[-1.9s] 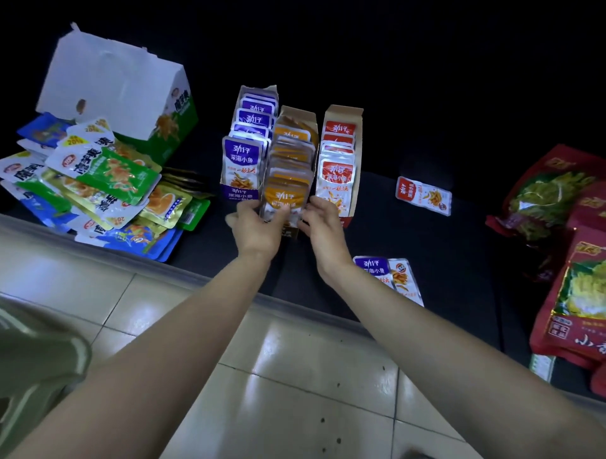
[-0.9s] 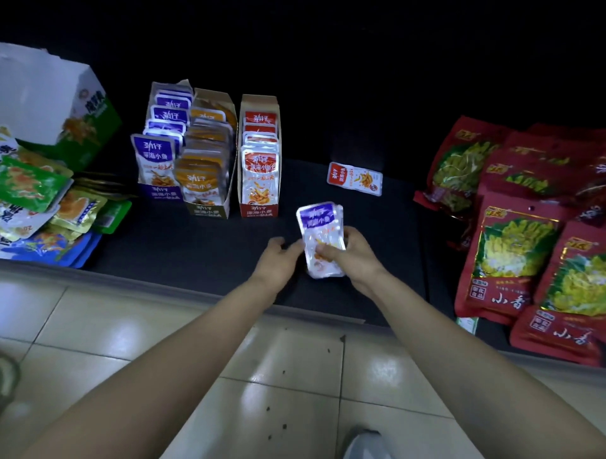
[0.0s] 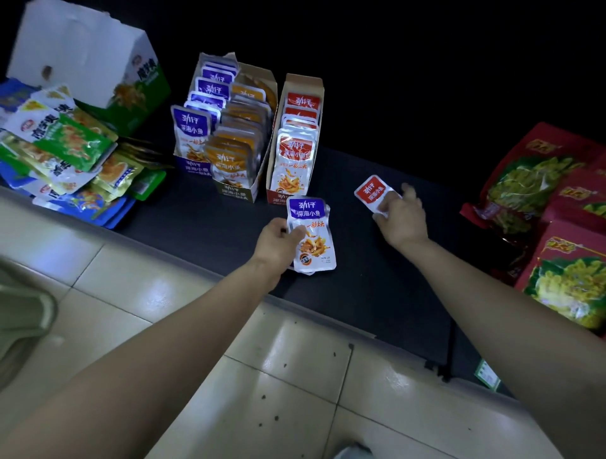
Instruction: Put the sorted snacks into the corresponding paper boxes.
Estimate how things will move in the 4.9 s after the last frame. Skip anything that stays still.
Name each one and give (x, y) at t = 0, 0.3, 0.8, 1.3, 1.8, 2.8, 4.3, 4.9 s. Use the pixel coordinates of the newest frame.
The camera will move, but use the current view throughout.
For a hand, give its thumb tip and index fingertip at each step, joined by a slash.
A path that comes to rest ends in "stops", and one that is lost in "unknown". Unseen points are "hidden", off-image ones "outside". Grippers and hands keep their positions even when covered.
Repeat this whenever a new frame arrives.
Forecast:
purple and white snack packets: (311, 235) (290, 238) (201, 193) (147, 165) (96, 87) (109, 90) (115, 104) (164, 118)
red and white snack packet: (378, 196) (373, 218) (307, 145) (271, 160) (270, 152) (270, 152) (270, 152) (271, 147)
box of purple snack packets: (204, 117) (204, 117) (204, 117) (204, 117) (204, 117) (204, 117) (199, 110) (215, 114)
left hand: (302, 226)/(298, 227) (280, 223)/(278, 225) (207, 189)/(207, 191) (200, 176)/(201, 175) (154, 151)/(162, 135) (165, 124)/(159, 94) (181, 155)/(160, 95) (213, 160)/(202, 118)
right hand: (378, 214)/(387, 203) (369, 225)/(377, 216) (311, 148)/(312, 139) (257, 143)/(268, 141) (186, 132)/(197, 125) (195, 126)/(205, 124) (191, 144)/(199, 102) (234, 174)/(282, 134)

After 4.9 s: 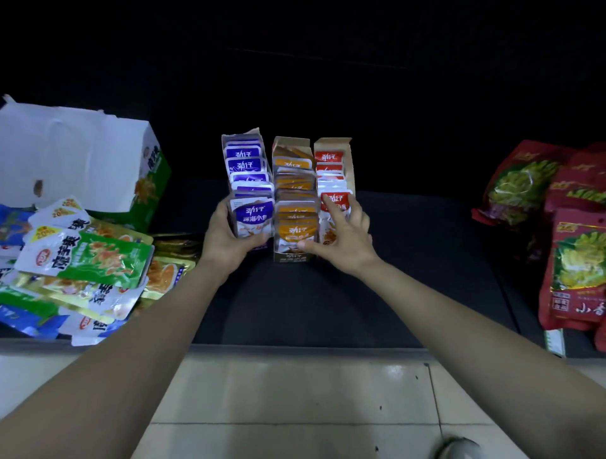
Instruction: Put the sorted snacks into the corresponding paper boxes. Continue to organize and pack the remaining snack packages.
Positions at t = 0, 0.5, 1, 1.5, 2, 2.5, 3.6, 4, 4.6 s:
purple and white snack packets: (253, 217) (327, 225) (425, 233) hidden hidden hidden hidden hidden hidden
red and white snack packet: (334, 210) (409, 216) (511, 223) (533, 238) hidden hidden hidden hidden hidden
box of purple snack packets: (249, 187) (322, 195) (417, 203) stops
box of orange snack packets: (294, 201) (368, 208) (464, 213) (461, 206) stops
box of red snack packets: (335, 187) (405, 197) (502, 202) (503, 211) (503, 211) (503, 211) (503, 211) (503, 211) hidden
green and white paper box: (133, 172) (133, 172) (133, 172) (133, 172) (133, 172) (137, 166) (333, 196) (333, 187) (333, 187)
bunch of yellow snack packets: hidden hidden hidden hidden hidden hidden (256, 237) (244, 244) (264, 244)
left hand: (268, 235)/(241, 196) (323, 239)/(311, 201) (414, 244)/(410, 204) (353, 232)/(353, 209) (80, 243)/(73, 216) (105, 236)/(95, 212) (273, 268)/(267, 243) (223, 282)/(221, 268) (203, 297)/(204, 277)
right hand: (298, 243)/(327, 193) (358, 253)/(390, 209) (454, 256)/(485, 218) (402, 204)/(402, 170) (160, 227)/(156, 196) (140, 206)/(155, 200) (355, 229)/(355, 215) (266, 238)/(250, 213) (261, 250)/(275, 227)

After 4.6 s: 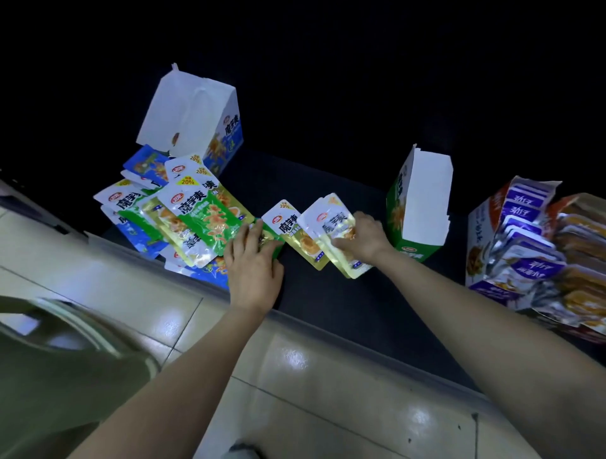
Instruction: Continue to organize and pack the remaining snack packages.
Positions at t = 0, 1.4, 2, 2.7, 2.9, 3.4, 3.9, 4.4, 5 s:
bunch of yellow snack packets: (335, 235) (252, 197) (245, 205) (323, 170) (294, 172) (275, 196) (258, 186) (231, 201) (290, 192)
green snack packet: (200, 212) (164, 212) (159, 198) (243, 184) (243, 184) (243, 184) (243, 184) hidden hidden
yellow snack packet: (178, 235) (178, 235) (186, 216) (198, 200) (205, 194) hidden hidden hidden hidden
left hand: (271, 263)/(276, 246) (214, 224)/(202, 202) (214, 235)/(185, 206) (197, 209)/(188, 208) (195, 186)/(199, 184) (212, 191)/(205, 187) (229, 222)/(215, 198) (171, 211)/(146, 191) (221, 219)/(211, 200)
right hand: (332, 239)/(350, 222) (248, 197)/(240, 195) (238, 206)/(231, 202) (321, 174)/(315, 167) (294, 173)/(284, 169) (271, 190)/(275, 185) (256, 182)/(258, 176) (229, 199)/(230, 190) (280, 185)/(290, 188)

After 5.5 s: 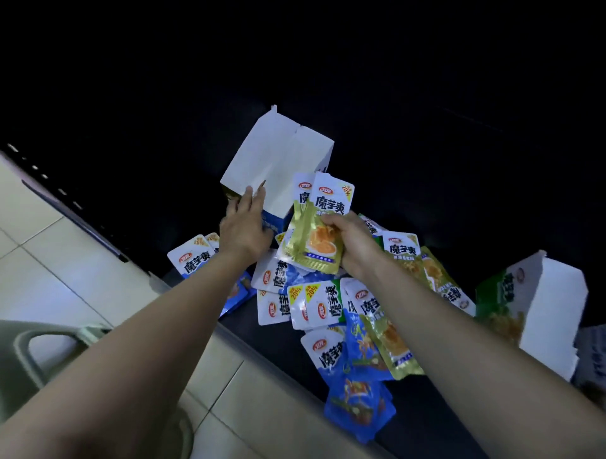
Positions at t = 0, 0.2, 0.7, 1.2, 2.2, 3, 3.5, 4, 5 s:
blue and white paper box: (298, 170) (298, 170) (298, 170) (393, 239) (403, 235) (403, 235) (403, 235) (403, 235) (390, 223)
olive and white paper box: (254, 156) (257, 161) (265, 141) (350, 223) (320, 289) (299, 285) (280, 223) (274, 189) (273, 191)
bunch of yellow snack packets: (318, 222) (317, 224) (338, 215) (440, 268) (366, 189) (310, 247) (284, 195) (271, 169) (273, 173)
left hand: (266, 226)/(259, 185) (263, 222)/(266, 189) (277, 212)/(278, 208) (372, 287)/(376, 273) (291, 272)/(296, 256) (257, 274)/(263, 264) (243, 222)/(248, 213) (258, 218)/(260, 196) (326, 305)/(316, 271)
right hand: (319, 220)/(322, 215) (316, 223)/(322, 215) (340, 216)/(344, 203) (444, 263)/(449, 257) (365, 199)/(381, 181) (332, 227)/(340, 196) (294, 237)/(300, 219) (292, 229)/(292, 202) (398, 289)/(400, 256)

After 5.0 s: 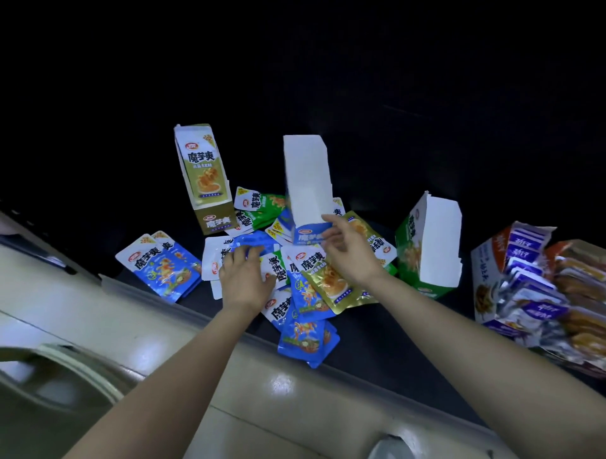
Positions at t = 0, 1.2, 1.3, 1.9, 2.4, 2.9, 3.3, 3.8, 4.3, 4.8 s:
blue and white paper box: (309, 189) (289, 181) (289, 181) (289, 181) (289, 181) (289, 181) (289, 181) (289, 181) (285, 177) (293, 178)
bunch of blue snack packets: (306, 322) (333, 324) (332, 323) (309, 270) (308, 312) (310, 319) (340, 278) (339, 252) (353, 224) (352, 218)
left hand: (272, 270)/(258, 244) (308, 298)/(299, 301) (307, 308)/(295, 306) (295, 290)/(293, 284) (279, 322)/(278, 297) (276, 310)/(274, 293) (265, 259)/(287, 271) (293, 251)/(301, 244) (309, 223)/(305, 188) (319, 211)/(309, 204)
right hand: (325, 241)/(322, 215) (344, 316)/(345, 299) (342, 313)/(350, 298) (314, 269)/(310, 268) (310, 309)/(316, 294) (301, 324)/(308, 318) (336, 281)/(333, 285) (339, 261)/(330, 251) (357, 221)/(346, 226) (357, 215)/(343, 219)

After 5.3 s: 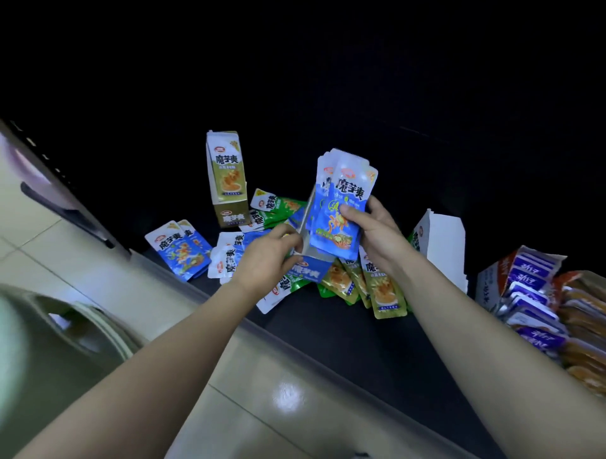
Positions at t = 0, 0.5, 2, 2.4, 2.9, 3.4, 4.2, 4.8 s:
blue and white paper box: (312, 237) (309, 249) (338, 209) stops
bunch of blue snack packets: (341, 203) (322, 199) (345, 199) (345, 197) (346, 199) (346, 199) (346, 199) hidden
bunch of blue snack packets: (235, 253) (235, 253) (235, 253) (235, 255) (248, 254) (242, 264) (265, 225) (336, 189)
left hand: (301, 255)/(295, 250) (290, 273)/(284, 271) (331, 242)/(329, 237) (278, 250)/(281, 236) (243, 273)/(238, 248) (225, 266)/(215, 249) (260, 225)/(262, 214) (337, 209)/(337, 205)
right hand: (340, 210)/(344, 197) (318, 213)/(337, 194) (352, 231)/(349, 213) (345, 219)/(342, 203) (259, 256)/(250, 227) (251, 264)/(251, 230) (271, 227)/(273, 225) (366, 206)/(371, 193)

